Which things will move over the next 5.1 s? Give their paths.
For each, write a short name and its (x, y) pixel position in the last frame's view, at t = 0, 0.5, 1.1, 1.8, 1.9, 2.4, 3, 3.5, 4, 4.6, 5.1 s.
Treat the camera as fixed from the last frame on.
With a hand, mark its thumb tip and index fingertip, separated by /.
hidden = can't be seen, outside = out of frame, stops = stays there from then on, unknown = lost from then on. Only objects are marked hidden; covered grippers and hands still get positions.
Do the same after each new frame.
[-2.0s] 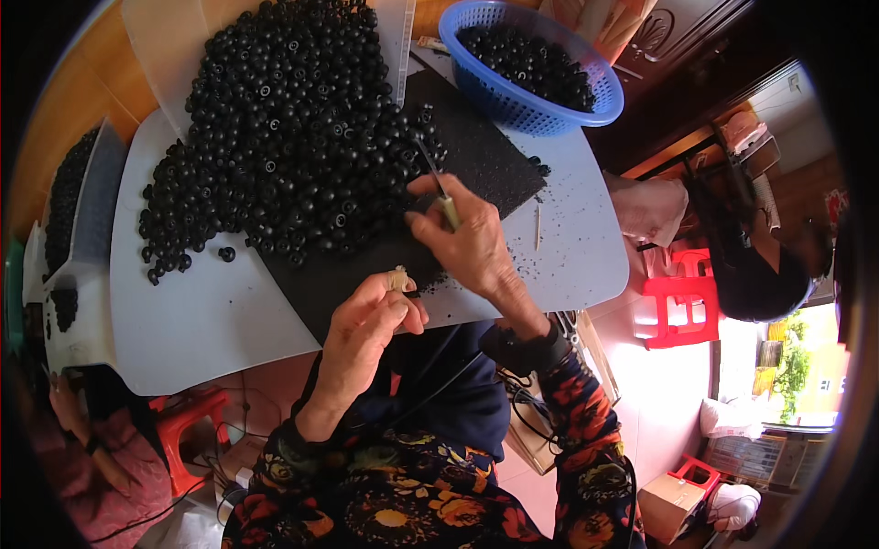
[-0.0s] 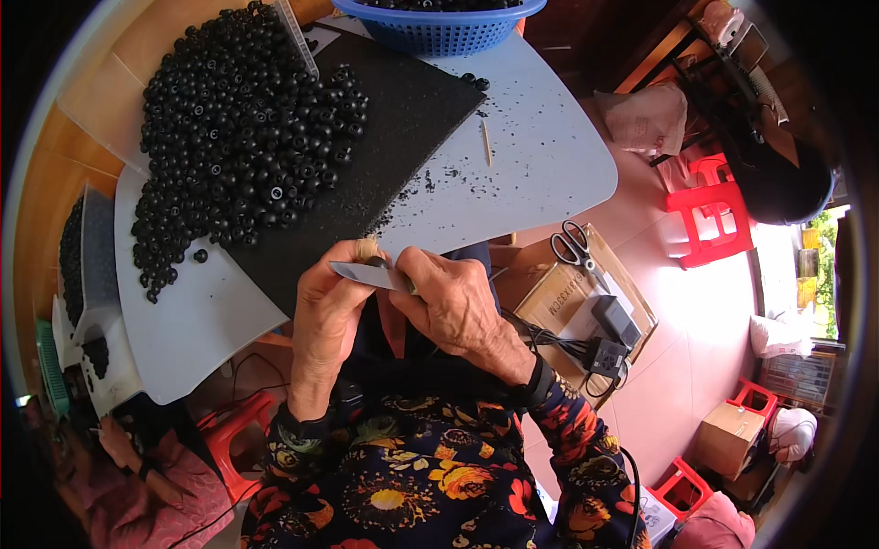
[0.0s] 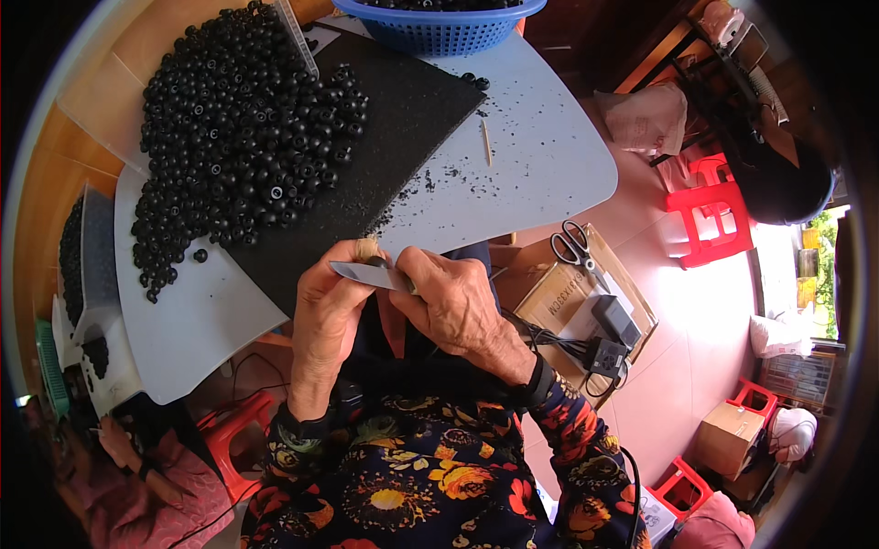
small knife with pale yellow handle: (394, 280) (436, 267) (444, 268) (455, 10) outside (362, 151) (404, 254) (445, 254) (426, 285) (417, 296) (461, 275)
black plastic bead: (376, 262) (380, 291) (397, 280) hidden hidden hidden hidden hidden hidden hidden hidden
black plastic bead: hidden hidden hidden hidden hidden (354, 162) (367, 254) (391, 265) (387, 271) (395, 276) (402, 336)
left hand: (369, 271)/(380, 251) (381, 308)/(390, 286) (391, 288)/(400, 263) (337, 257)/(357, 241) (340, 253)/(361, 239) (347, 256)/(365, 237) (362, 259)/(366, 235) (388, 277)/(387, 253) (380, 281)/(394, 262) (385, 287)/(404, 274) (400, 347)/(415, 327)
right hand: (395, 299)/(395, 263) (428, 276)/(435, 282) (413, 269)/(409, 284) (408, 25)/(414, 29) outside (359, 173)/(361, 153) (388, 267)/(381, 250) (409, 263)/(406, 270) (416, 297)/(429, 284) (415, 315)/(416, 280) (456, 286)/(471, 292)

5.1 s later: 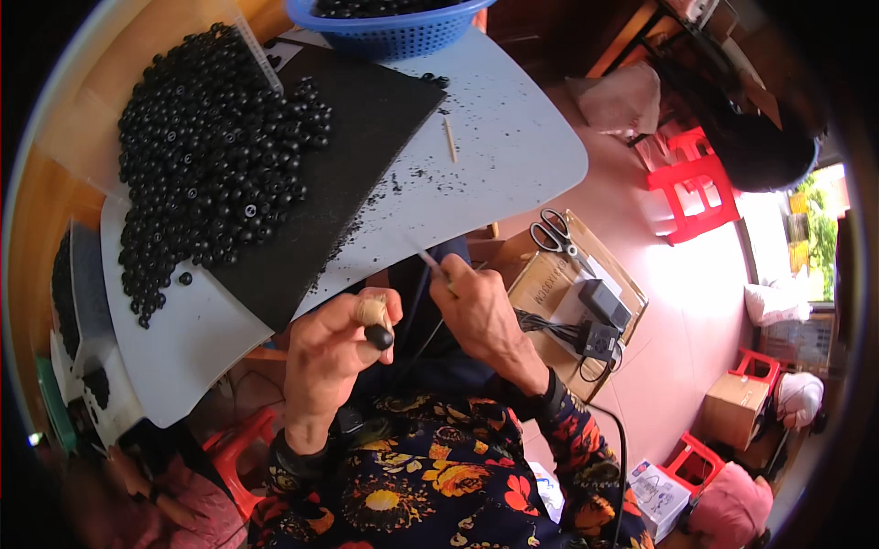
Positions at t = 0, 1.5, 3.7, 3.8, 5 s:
small knife with pale yellow handle: (438, 270) (376, 3) (380, 287) (381, 287) (393, 300)
black plastic bead: hidden hidden (354, 267) (354, 267) (360, 284)
left hand: (378, 347)/(391, 326) (320, 267)/(333, 249) (344, 281)/(354, 255) (345, 281)/(354, 256) (355, 306)/(369, 279)
right hand: (434, 282)/(449, 286) (332, 16)/outside (379, 304)/(394, 283) (379, 304)/(394, 284) (397, 309)/(410, 294)

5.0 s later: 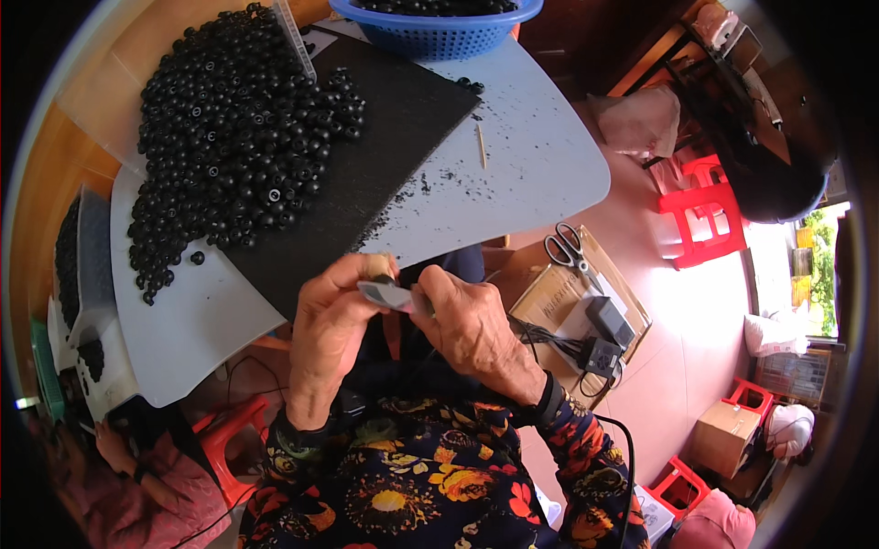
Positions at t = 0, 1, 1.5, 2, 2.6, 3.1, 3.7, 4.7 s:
small knife with pale yellow handle: (411, 301) (455, 273) (430, 222) (375, 117) (368, 185) (418, 253) (391, 282) (429, 295)
black plastic bead: hidden hidden hidden hidden (356, 202) (362, 264) (370, 262) (377, 283)
left hand: (376, 303)/(393, 278) (392, 294)/(408, 274) (364, 266)/(375, 240) (339, 255)/(351, 234) (330, 251)/(345, 231) (360, 271)/(370, 256) (357, 275)/(371, 249) (370, 294)/(382, 272)
right hand: (413, 310)/(429, 296) (431, 270)/(420, 289) (404, 225)/(394, 218) (361, 126)/(368, 112) (360, 213)/(361, 188) (401, 268)/(404, 263) (394, 297)/(407, 284) (408, 301)/(420, 306)

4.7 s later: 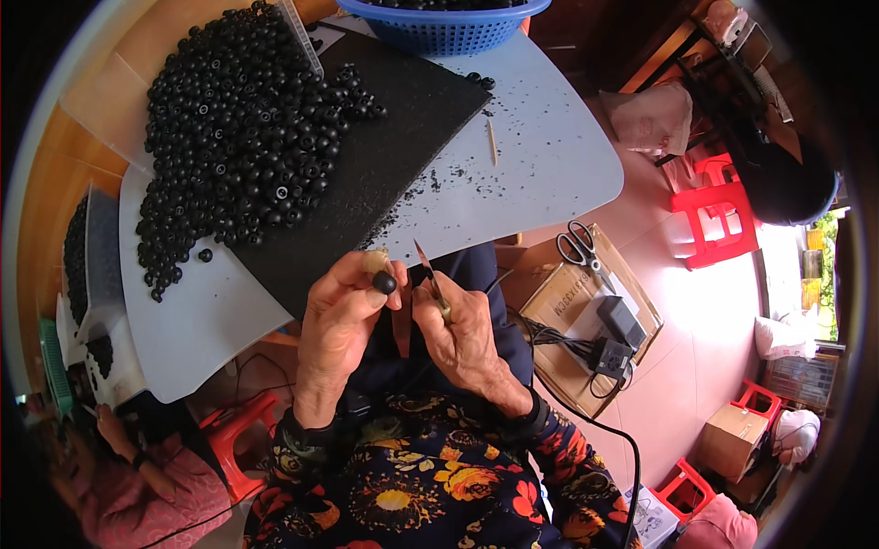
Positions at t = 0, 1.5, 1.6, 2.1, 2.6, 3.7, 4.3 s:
small knife with pale yellow handle: (438, 295) (455, 282) (445, 278) (413, 262) (437, 25) (379, 106) (360, 57)
black plastic bead: hidden hidden hidden hidden hidden (339, 231) (355, 243)
left hand: (377, 294)/(390, 271) (395, 301)/(406, 282) (395, 300)/(406, 281) (382, 277)/(392, 248) (360, 255)/(366, 232) (334, 239)/(350, 227) (353, 253)/(371, 240)
right hand: (417, 300)/(429, 305) (422, 284)/(420, 297) (413, 281)/(412, 294) (393, 275)/(391, 255) (399, 50)/(416, 41) (365, 130)/(366, 127) (357, 68)/(358, 57)

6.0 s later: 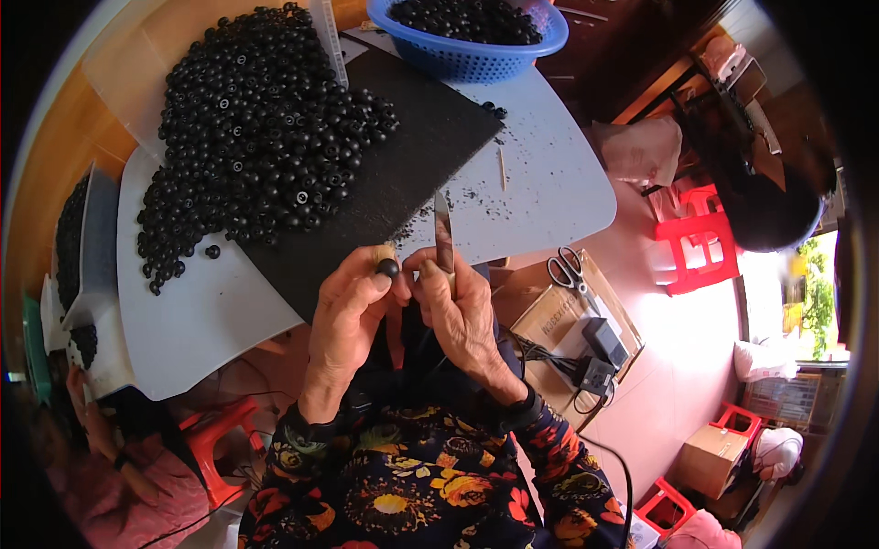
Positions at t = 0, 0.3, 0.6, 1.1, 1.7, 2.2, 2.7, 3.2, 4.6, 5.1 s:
small knife with pale yellow handle: (445, 269) (460, 277) (461, 276) (463, 282) (470, 286) (464, 285) (440, 308) (430, 310) stops
black plastic bead: (387, 269) (409, 277) (411, 276) (412, 280) (401, 277) (414, 285) (412, 281) (413, 287) stops
left hand: (383, 277)/(399, 262) (402, 287)/(413, 267) (406, 284)/(411, 259) (408, 287)/(417, 258) (399, 284)/(411, 276) (408, 293)/(419, 273) (406, 295)/(416, 277) (408, 301)/(419, 285) stops
right hand: (428, 262)/(415, 267) (428, 281)/(424, 287) (429, 280)/(423, 287) (435, 280)/(422, 289) (446, 281)/(439, 288) (427, 284)/(424, 271) (431, 317)/(446, 310) (425, 323)/(441, 308) (419, 322)/(437, 312) (417, 328)/(438, 312)

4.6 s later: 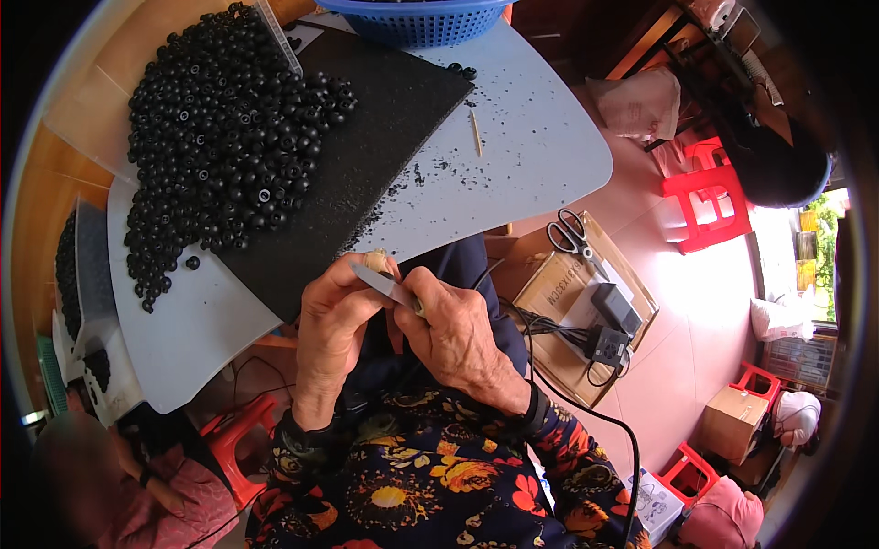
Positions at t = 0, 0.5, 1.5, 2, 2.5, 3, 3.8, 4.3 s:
small knife with pale yellow handle: (407, 298) (401, 299) (440, 290) (437, 280) outside (432, 145) stops
black plastic bead: (386, 276) (384, 278) (389, 301) (390, 288) hidden hidden hidden hidden
left hand: (378, 291)/(388, 272) (378, 291)/(387, 274) (386, 313)/(391, 284) (392, 301)/(390, 272) (336, 257)/(336, 227) (325, 246)/(328, 216) (283, 252)/(289, 237) (300, 222)/(304, 213)
right hand: (396, 311)/(414, 299) (396, 317)/(415, 298) (406, 294)/(396, 300) (398, 290)/(390, 288) outside/(402, 20) (406, 137)/(395, 139) (403, 146)/(390, 152) (408, 144)/(396, 147)

